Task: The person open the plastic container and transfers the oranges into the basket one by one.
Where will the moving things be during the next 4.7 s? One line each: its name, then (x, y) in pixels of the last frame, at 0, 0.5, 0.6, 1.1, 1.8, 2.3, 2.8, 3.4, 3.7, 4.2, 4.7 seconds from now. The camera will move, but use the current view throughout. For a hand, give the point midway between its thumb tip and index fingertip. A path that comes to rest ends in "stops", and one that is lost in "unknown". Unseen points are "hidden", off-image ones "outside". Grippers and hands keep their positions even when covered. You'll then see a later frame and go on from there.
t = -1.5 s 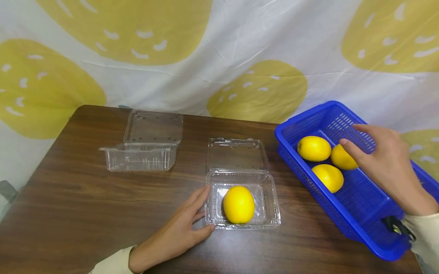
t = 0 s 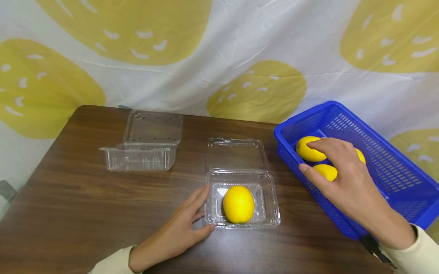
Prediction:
right hand: (302, 158) (291, 163) (290, 164) (277, 170) (264, 177) (254, 184) (244, 191) (237, 198) stops

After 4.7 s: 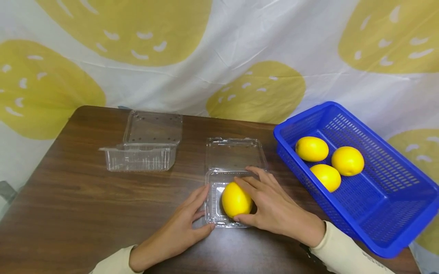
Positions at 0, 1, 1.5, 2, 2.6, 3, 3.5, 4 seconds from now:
yellow-orange citrus fruit: (237, 199) (246, 192) (259, 183) (281, 166) (300, 152) (309, 146) (320, 141) (331, 143)
right hand: (235, 195) (244, 190) (257, 180) (279, 163) (298, 151) (306, 145) (317, 139) (326, 139)

